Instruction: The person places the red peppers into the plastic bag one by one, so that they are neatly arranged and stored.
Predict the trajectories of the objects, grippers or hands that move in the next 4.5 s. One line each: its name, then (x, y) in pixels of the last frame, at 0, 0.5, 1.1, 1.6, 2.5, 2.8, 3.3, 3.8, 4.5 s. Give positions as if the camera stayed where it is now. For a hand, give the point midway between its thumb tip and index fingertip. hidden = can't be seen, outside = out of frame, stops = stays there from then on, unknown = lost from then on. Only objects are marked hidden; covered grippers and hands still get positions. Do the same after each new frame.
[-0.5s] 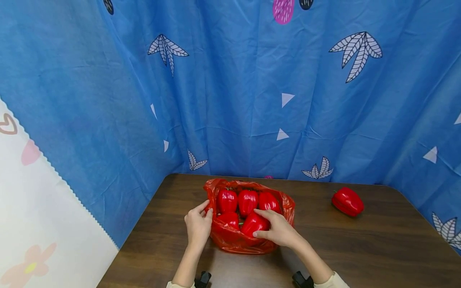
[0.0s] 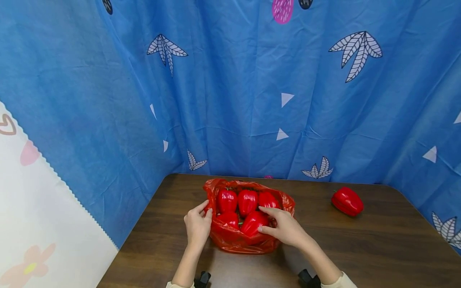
red bell pepper: (347, 202) (347, 202) (347, 202) (347, 202) (345, 202) (337, 196) (313, 185) (271, 183) (245, 198)
right hand: (259, 220) (302, 190) (349, 181) (358, 192) (354, 197) (347, 193) (320, 181) (276, 180) (245, 194)

